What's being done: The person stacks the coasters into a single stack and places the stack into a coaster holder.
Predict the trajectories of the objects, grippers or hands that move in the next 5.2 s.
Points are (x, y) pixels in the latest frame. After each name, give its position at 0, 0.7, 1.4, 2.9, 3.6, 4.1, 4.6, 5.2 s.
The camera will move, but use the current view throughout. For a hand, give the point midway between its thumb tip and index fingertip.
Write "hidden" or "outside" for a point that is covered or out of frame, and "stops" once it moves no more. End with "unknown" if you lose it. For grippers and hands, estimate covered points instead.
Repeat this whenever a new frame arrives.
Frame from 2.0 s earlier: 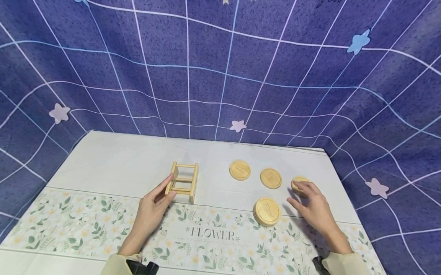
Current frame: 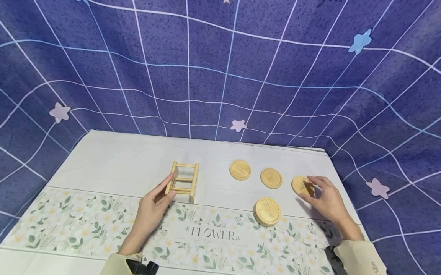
right hand: (299, 186) (299, 184) (297, 185) (297, 187) (297, 189) (296, 191) (295, 192) (292, 193)

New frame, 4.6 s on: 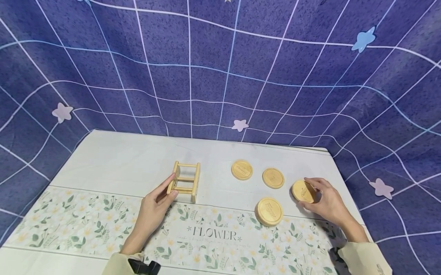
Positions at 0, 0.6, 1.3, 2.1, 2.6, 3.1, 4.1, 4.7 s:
round wooden coaster: (304, 191) (301, 193) (299, 195) (294, 197) (290, 200) (287, 202) (280, 206) (275, 207)
right hand: (297, 192) (295, 193) (292, 195) (287, 197) (284, 199) (281, 202) (274, 206) (270, 207)

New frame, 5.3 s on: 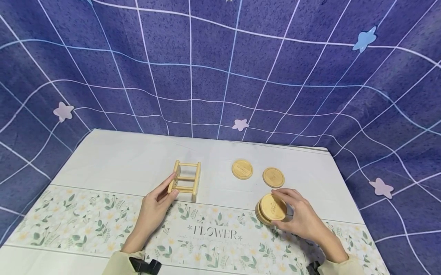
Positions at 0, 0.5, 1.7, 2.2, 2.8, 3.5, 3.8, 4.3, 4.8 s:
right hand: (268, 207) (267, 206) (266, 207) (267, 205) (272, 198) (275, 191) (276, 187) (275, 182) (275, 178)

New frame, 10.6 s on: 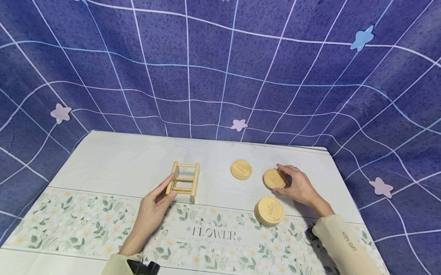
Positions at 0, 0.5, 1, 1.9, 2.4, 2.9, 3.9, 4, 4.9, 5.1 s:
round wooden coaster: (274, 179) (274, 180) (274, 181) (277, 180) (276, 182) (276, 184) (275, 190) (275, 190) (275, 197) (275, 199)
right hand: (271, 177) (271, 178) (271, 179) (273, 178) (272, 180) (271, 182) (271, 189) (271, 189) (271, 196) (271, 197)

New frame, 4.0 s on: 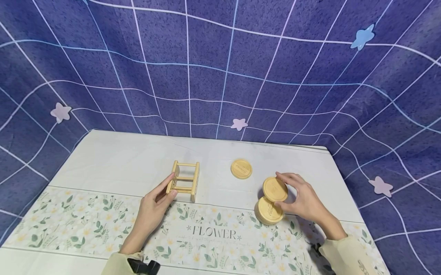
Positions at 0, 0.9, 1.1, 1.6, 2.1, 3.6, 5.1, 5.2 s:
round wooden coaster: (275, 189) (275, 196) (275, 198) (274, 202) (273, 203) stops
right hand: (271, 188) (271, 195) (271, 196) (270, 200) (270, 203) stops

